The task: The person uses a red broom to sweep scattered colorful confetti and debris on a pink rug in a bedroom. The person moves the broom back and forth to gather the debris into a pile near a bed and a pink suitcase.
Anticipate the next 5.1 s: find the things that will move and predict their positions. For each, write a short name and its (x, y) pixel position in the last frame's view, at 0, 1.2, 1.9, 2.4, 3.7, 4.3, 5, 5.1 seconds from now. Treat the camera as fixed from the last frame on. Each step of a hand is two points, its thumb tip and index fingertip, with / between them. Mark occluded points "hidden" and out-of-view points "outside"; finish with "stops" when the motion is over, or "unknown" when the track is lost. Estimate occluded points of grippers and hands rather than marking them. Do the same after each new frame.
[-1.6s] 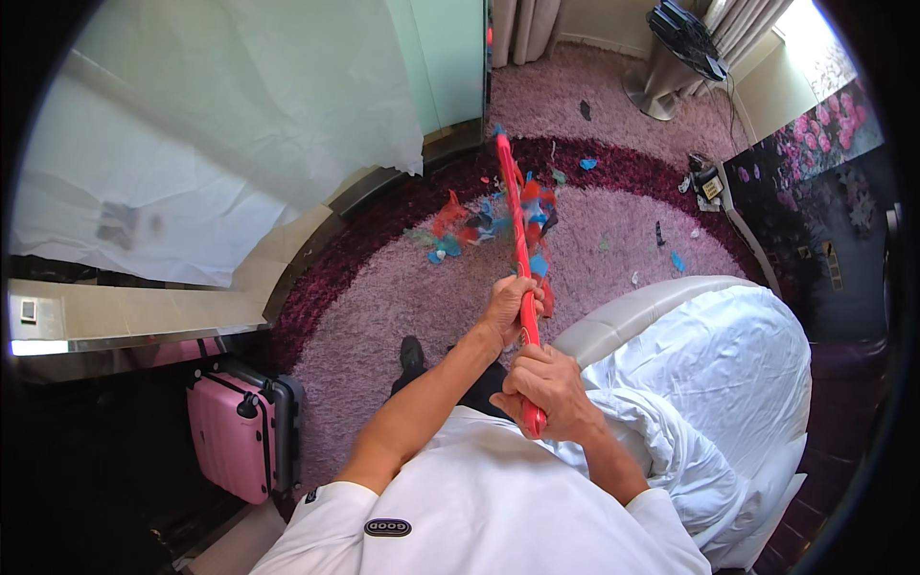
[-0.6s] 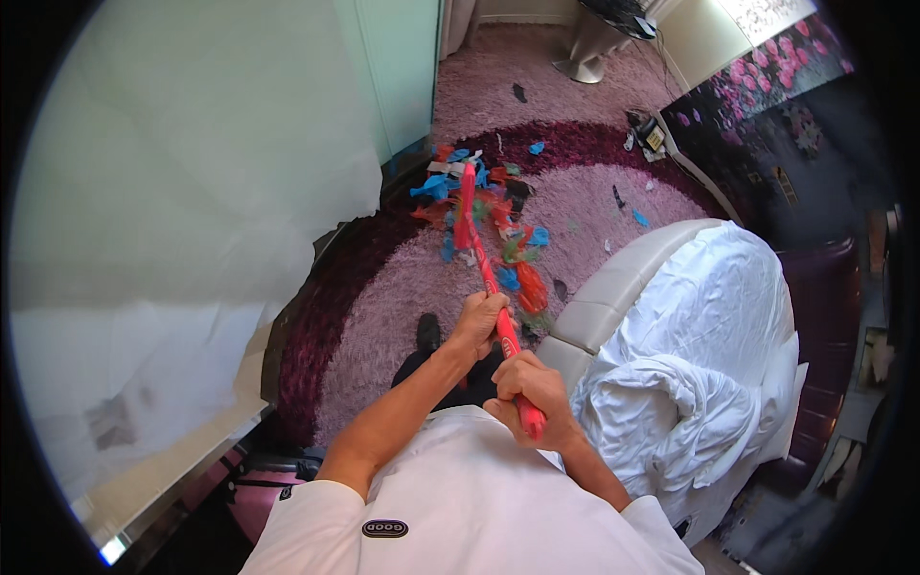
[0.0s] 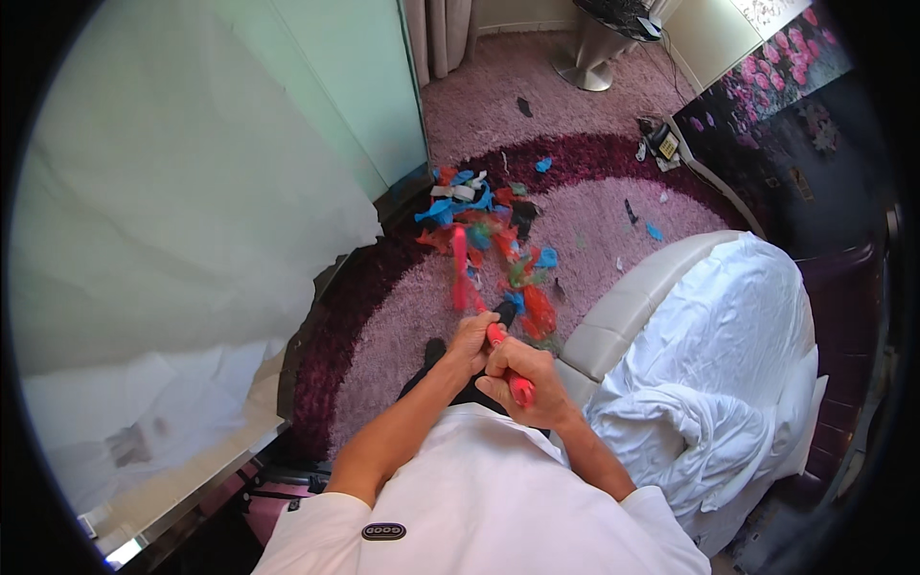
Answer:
red broom: (479, 305) (498, 192) (508, 154) (505, 186) (469, 179) (481, 174) (509, 167) (502, 188)
pile of colorful confetti scraps: (486, 230) (520, 145) (505, 104) (531, 133) (499, 117) (492, 89) (484, 77) (483, 77)
left hand: (496, 314)/(495, 320) (511, 216)/(510, 223) (527, 206)/(524, 213) (511, 225)/(506, 229) (485, 213)/(480, 220) (500, 220)/(495, 230) (521, 222)/(517, 227) (511, 238)/(506, 244)
right hand: (484, 383)/(504, 379) (541, 230)/(551, 232) (509, 212)/(527, 217) (499, 257)/(514, 257) (488, 223)/(498, 228) (490, 221)/(503, 224) (474, 216)/(488, 217) (471, 214)/(481, 215)

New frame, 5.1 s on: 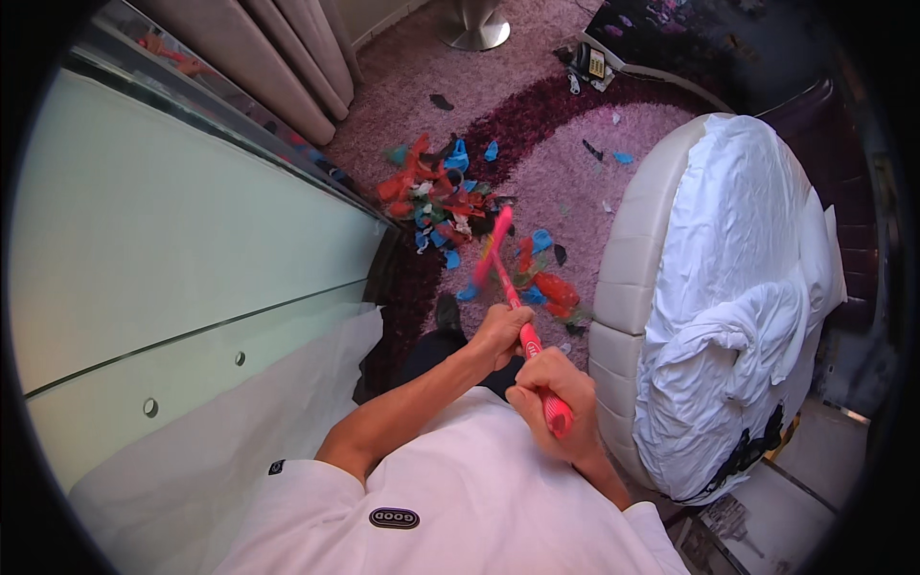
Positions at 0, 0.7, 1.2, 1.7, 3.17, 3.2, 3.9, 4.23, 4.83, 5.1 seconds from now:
red broom: (512, 293) (508, 291) (486, 274) (479, 282) (474, 245) (480, 244) (502, 277) (546, 294) (569, 348) (574, 347)
left hand: (533, 312)/(530, 320) (534, 312)/(530, 318) (514, 292)/(507, 296) (505, 295)/(500, 302) (499, 265)/(495, 269) (508, 265)/(504, 267) (510, 291)/(506, 295) (551, 311)/(547, 316) (583, 361)/(580, 363) (594, 369)/(590, 371)
right hand: (518, 388)/(530, 390) (526, 405)/(541, 405) (520, 384)/(532, 387) (497, 365)/(503, 366) (489, 376)/(499, 375) (496, 381)/(506, 379) (518, 408)/(534, 402) (562, 417)/(592, 388) (563, 328)/(551, 332) (567, 322)/(555, 331)

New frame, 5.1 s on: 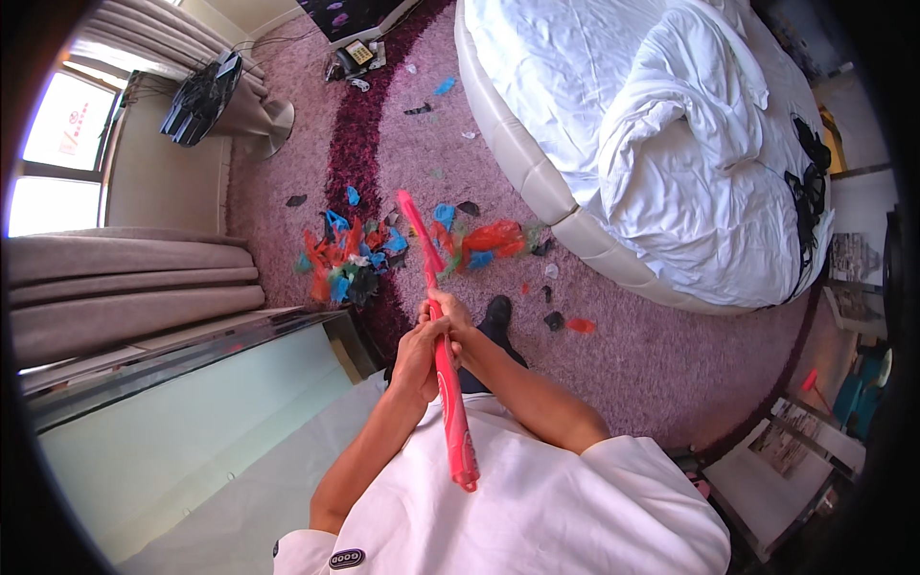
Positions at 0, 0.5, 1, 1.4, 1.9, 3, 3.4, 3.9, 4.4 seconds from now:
red broom: (436, 310) (478, 300) (414, 278) (502, 334) (514, 327) (480, 297) (512, 314) (442, 295) (434, 304)
left hand: (443, 321)/(447, 324) (456, 319)/(467, 325) (404, 318)/(414, 313) (469, 359)/(479, 356) (491, 350)/(496, 346) (458, 364)/(462, 335) (487, 351)/(493, 336) (411, 361)/(416, 338) (402, 359)/(408, 338)
right hand: (433, 289)/(427, 306) (471, 283)/(468, 291) (419, 266)/(413, 276) (522, 317)/(511, 321) (512, 316)/(507, 320) (475, 289)/(469, 297) (508, 302)/(504, 306) (438, 290)/(433, 300) (436, 298)/(432, 305)

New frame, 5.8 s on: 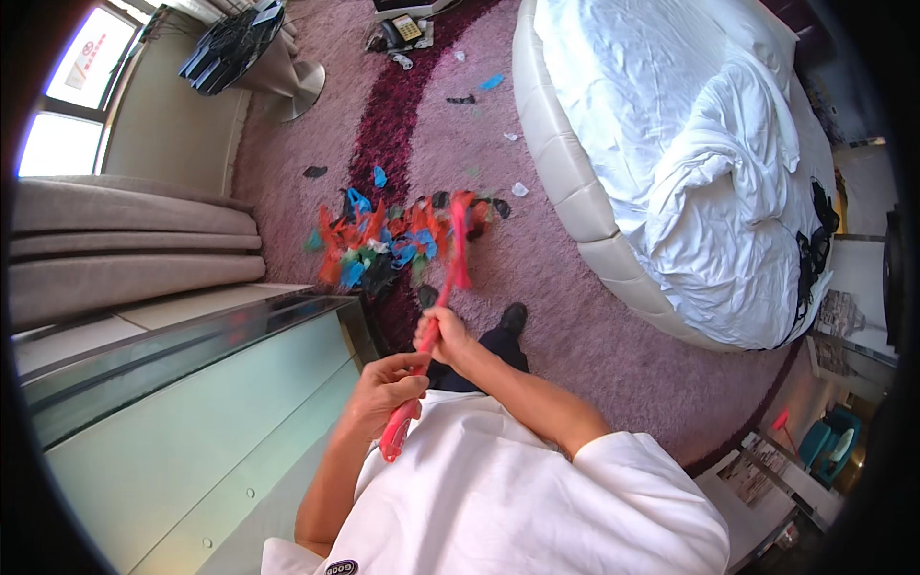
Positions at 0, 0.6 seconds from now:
red broom: (438, 309) (454, 284)
left hand: (426, 383)/(429, 361) (425, 323)/(433, 305)
right hand: (425, 308)/(430, 318) (456, 263)/(454, 272)

